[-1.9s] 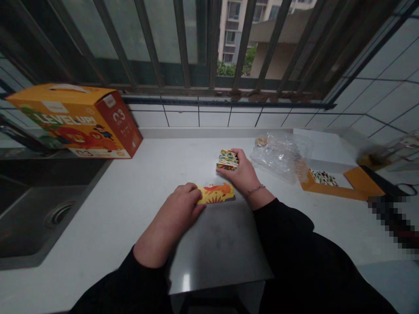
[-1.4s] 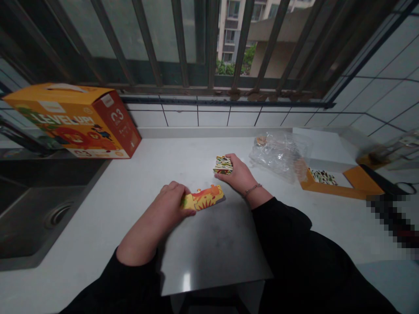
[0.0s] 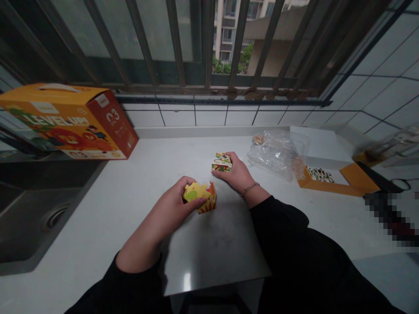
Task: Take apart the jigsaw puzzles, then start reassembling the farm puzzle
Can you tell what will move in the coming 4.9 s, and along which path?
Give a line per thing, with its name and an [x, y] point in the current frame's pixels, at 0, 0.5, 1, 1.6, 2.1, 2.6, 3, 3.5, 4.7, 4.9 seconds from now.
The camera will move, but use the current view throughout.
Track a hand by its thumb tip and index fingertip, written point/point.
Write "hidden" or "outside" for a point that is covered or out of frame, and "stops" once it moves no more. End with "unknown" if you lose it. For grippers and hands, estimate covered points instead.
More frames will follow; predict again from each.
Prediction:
yellow and orange strip of puzzle pieces: [200, 196] [194, 190] [186, 187] [179, 180] [184, 187] [184, 192] [188, 187] [190, 183] [209, 171] [205, 170]
stack of green and yellow puzzle pieces: [222, 162] [222, 162] [206, 180] [212, 167] [209, 174] [210, 172] [207, 186] [206, 186] [218, 177] [219, 175]
left hand: [205, 199]/[197, 191] [198, 187]/[193, 182] [188, 190]/[191, 184] [182, 187]/[180, 176] [182, 196]/[179, 192] [176, 190]/[184, 191] [178, 186]/[184, 187] [188, 179]/[185, 175] [211, 165]/[208, 169] [202, 163]/[200, 165]
right hand: [213, 173]/[222, 157] [213, 172]/[222, 157] [200, 199]/[198, 173] [201, 184]/[210, 162] [201, 188]/[206, 167] [202, 190]/[207, 169] [201, 206]/[200, 180] [200, 205]/[200, 179] [208, 193]/[216, 169] [209, 190]/[218, 168]

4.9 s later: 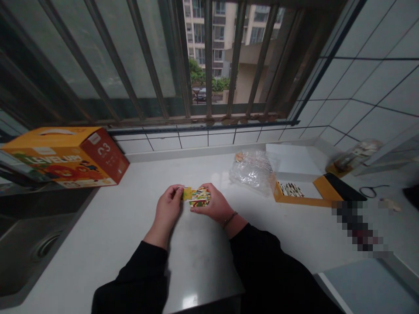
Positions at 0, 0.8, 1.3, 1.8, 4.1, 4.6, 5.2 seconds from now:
stack of green and yellow puzzle pieces: [200, 197] [197, 195] [197, 198] [241, 200] [155, 177] [158, 169] [160, 166]
clear plastic bag: [253, 171] [253, 171] [253, 171] [253, 171] [161, 177] [162, 174] [162, 178]
left hand: [184, 187]/[183, 189] [190, 182]/[196, 182] [193, 183]/[200, 180] [226, 191]/[234, 188] [148, 197]/[155, 187] [167, 184]/[171, 180] [174, 204]/[181, 199]
right hand: [190, 213]/[200, 190] [191, 212]/[197, 183] [192, 211]/[191, 188] [232, 212]/[236, 189] [156, 193]/[158, 174] [197, 258]/[189, 253] unknown

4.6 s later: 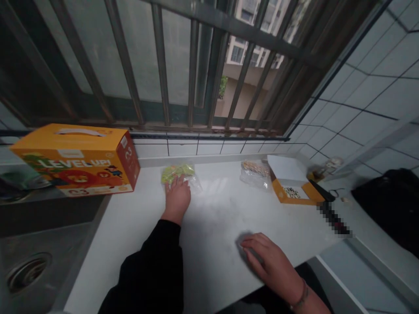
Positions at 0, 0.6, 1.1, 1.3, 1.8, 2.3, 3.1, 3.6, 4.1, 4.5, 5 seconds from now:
clear bag of orange puzzle pieces: [255, 174] [255, 174] [255, 174] [255, 174] [255, 174] [255, 174] [255, 174] [255, 174] [255, 174] [257, 171] [239, 180]
stack of multicoloured farm puzzle pieces: [292, 193] [292, 193] [292, 193] [292, 193] [292, 186] [288, 187] [291, 179] [289, 177] [294, 178] [299, 176] [299, 176]
left hand: [190, 189]/[192, 185] [204, 208]/[208, 202] [219, 203]/[218, 201] [224, 199]/[223, 200] [225, 199]/[225, 199] [226, 200]/[225, 201] [221, 202]/[222, 199] [216, 192]/[218, 192] [217, 193]/[220, 192] [219, 192]/[220, 192] [217, 185]/[211, 181]

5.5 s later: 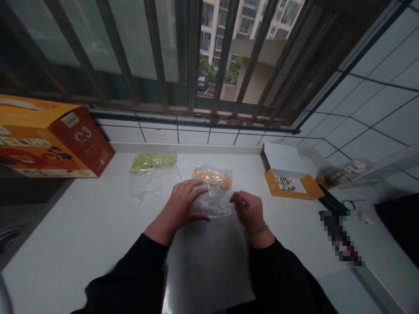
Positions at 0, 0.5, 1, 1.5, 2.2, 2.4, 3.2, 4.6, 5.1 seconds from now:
clear plastic bag: [154, 174] [154, 174] [154, 174] [154, 174] [154, 174] [154, 174] [154, 174] [154, 174] [140, 171]
clear bag of orange puzzle pieces: [213, 187] [212, 187] [212, 185] [213, 182] [220, 173] [220, 173] [220, 173] [235, 167] [239, 173]
stack of multicoloured farm puzzle pieces: [285, 184] [285, 184] [285, 184] [285, 184] [285, 184] [289, 179] [282, 179] [237, 194] [195, 198]
left hand: [208, 217]/[208, 191] [203, 208]/[204, 206] [210, 199]/[210, 200] [210, 212]/[214, 204] [208, 206]/[211, 207] [210, 206]/[212, 207] [210, 207]/[211, 209] [228, 179]/[227, 166] [168, 171]/[170, 165]
right hand: [235, 194]/[231, 205] [200, 235]/[197, 235] [218, 214]/[211, 202] [217, 212]/[217, 200] [276, 174]/[280, 168] [278, 178]/[287, 172] [278, 186]/[278, 175] [236, 191]/[239, 180] [190, 201]/[194, 183]

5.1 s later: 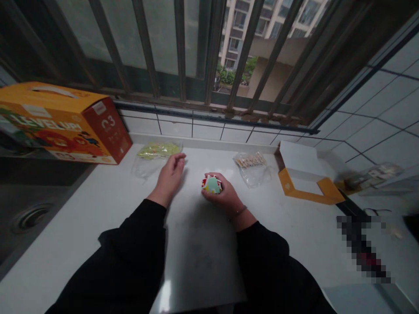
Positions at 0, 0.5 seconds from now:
left hand: [183, 161]/[184, 156] [209, 192]/[204, 170]
right hand: [203, 191]/[207, 175] [199, 200]/[203, 170]

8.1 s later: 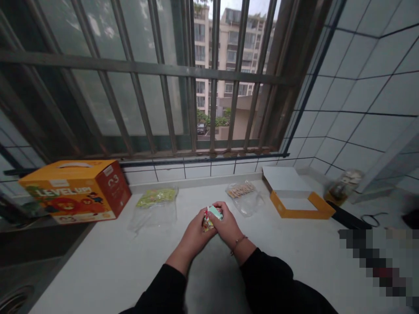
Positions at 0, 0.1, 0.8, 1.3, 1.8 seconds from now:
left hand: [219, 229]/[215, 210] [218, 228]/[214, 210] [218, 242]/[209, 209] [203, 221]/[200, 209] [205, 215]/[202, 211]
right hand: [211, 213]/[214, 207] [212, 212]/[216, 206] [218, 207]/[214, 203] [218, 207]/[217, 202] [221, 208]/[219, 213]

